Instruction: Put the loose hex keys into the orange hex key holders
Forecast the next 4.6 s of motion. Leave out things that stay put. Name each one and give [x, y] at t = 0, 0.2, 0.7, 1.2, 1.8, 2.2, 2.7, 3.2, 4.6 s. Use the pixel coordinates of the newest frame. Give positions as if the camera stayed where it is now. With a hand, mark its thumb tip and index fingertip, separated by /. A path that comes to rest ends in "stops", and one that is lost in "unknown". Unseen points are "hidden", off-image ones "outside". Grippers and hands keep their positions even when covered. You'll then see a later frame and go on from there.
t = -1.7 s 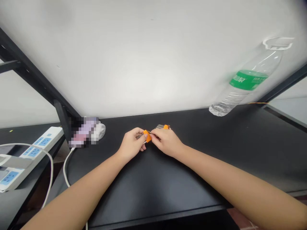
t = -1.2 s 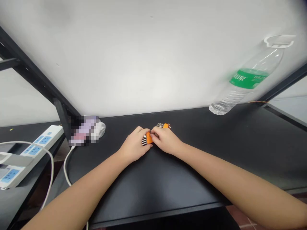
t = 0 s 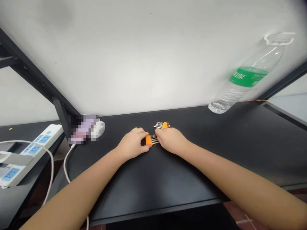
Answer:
orange hex key holder: [149, 141] [147, 140] [147, 139] [145, 138] [144, 138] [144, 138] [145, 138] [142, 130] [148, 134]
left hand: [150, 146]/[151, 137] [149, 146]/[150, 138] [148, 145]/[149, 136] [146, 143]/[147, 135] [145, 143]/[146, 135] [146, 143]/[147, 135] [146, 143]/[148, 133] [143, 134]/[144, 127] [150, 141]/[150, 126]
right hand: [160, 137]/[161, 139] [162, 136]/[163, 138] [162, 131]/[162, 132] [168, 134]/[164, 135] [170, 138]/[163, 136] [165, 139]/[161, 136] [168, 140]/[168, 142] [164, 136]/[164, 138] [152, 138]/[153, 135]

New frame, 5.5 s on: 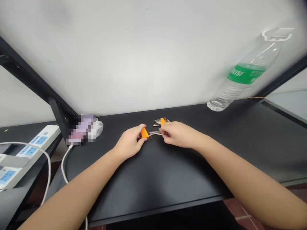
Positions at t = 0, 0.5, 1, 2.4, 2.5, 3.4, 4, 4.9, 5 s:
orange hex key holder: [145, 133] [146, 134] [145, 135] [146, 134] [147, 136] [146, 138] [145, 136] [144, 137] [145, 139]
left hand: [145, 139]/[148, 128] [146, 140]/[149, 128] [147, 140]/[150, 129] [148, 141]/[150, 130] [149, 142]/[151, 131] [147, 143]/[151, 133] [146, 142]/[148, 131] [146, 144]/[152, 132] [147, 145]/[152, 136]
right hand: [167, 137]/[167, 139] [163, 133]/[160, 136] [163, 131]/[160, 135] [165, 133]/[158, 136] [164, 134]/[157, 137] [158, 139]/[157, 140] [164, 137]/[164, 139] [154, 142]/[150, 143] [151, 144]/[149, 145]

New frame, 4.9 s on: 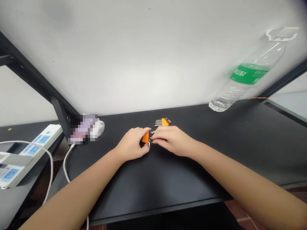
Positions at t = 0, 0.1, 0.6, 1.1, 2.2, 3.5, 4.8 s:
right hand: [155, 142]/[151, 143] [152, 144]/[150, 145] [150, 143]/[153, 145] [165, 134]/[161, 133] [162, 138]/[161, 142] [164, 132]/[160, 134] [164, 141]/[162, 143]

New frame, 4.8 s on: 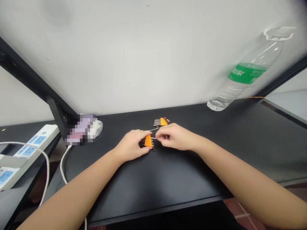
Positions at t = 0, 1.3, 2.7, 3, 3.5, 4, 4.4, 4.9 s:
left hand: [150, 147]/[153, 135] [151, 141]/[151, 137] [149, 143]/[152, 136] [150, 144]/[152, 140] stops
right hand: [163, 141]/[161, 143] [151, 139]/[153, 141] [150, 135]/[149, 136] [150, 146]/[150, 145] [160, 131]/[157, 131] [164, 133]/[164, 134] [162, 136]/[162, 139] [160, 135]/[161, 140]

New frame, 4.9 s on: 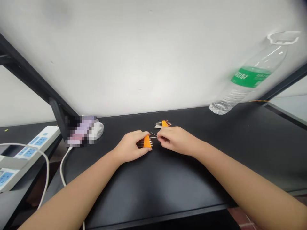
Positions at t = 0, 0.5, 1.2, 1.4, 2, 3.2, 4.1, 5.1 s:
orange hex key holder: [147, 142] [148, 144] [150, 145] [148, 141] [147, 139] [149, 142] [141, 134] [136, 129]
orange hex key holder: [165, 124] [165, 124] [165, 124] [165, 124] [165, 124] [165, 124] [164, 125] [157, 145]
left hand: [150, 148]/[152, 138] [152, 151]/[154, 142] [154, 152]/[155, 141] [152, 148]/[154, 137] [151, 146]/[152, 132] [152, 149]/[155, 136] [144, 139]/[144, 126] [154, 155]/[158, 146]
right hand: [162, 139]/[162, 143] [157, 141]/[156, 142] [153, 137]/[158, 141] [159, 137]/[159, 137] [166, 144]/[165, 144] [162, 136]/[162, 140] [166, 128]/[163, 125] [164, 146]/[160, 145]

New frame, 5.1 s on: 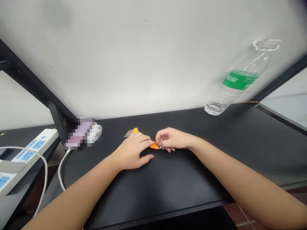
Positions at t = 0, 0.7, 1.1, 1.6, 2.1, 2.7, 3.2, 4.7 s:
orange hex key holder: [154, 146] [149, 146] [149, 144] [147, 146] [146, 143] [143, 143] [143, 142] [145, 145]
bunch of silver hex keys: hidden [154, 144] [153, 142] [153, 141] [152, 139] [153, 137] [156, 134] [158, 136]
left hand: [152, 156]/[156, 147] [150, 146]/[151, 143] [153, 153]/[150, 146] [151, 153]/[147, 149] [149, 150]/[145, 147] [148, 149]/[142, 147] [147, 148]/[143, 146] [149, 152]/[143, 149]
right hand: [161, 147]/[158, 146] [152, 149]/[155, 152] [152, 148]/[156, 151] [152, 146]/[151, 144] [155, 142]/[154, 139] [158, 136]/[160, 134] [162, 133]/[162, 132] [160, 142]/[167, 147]

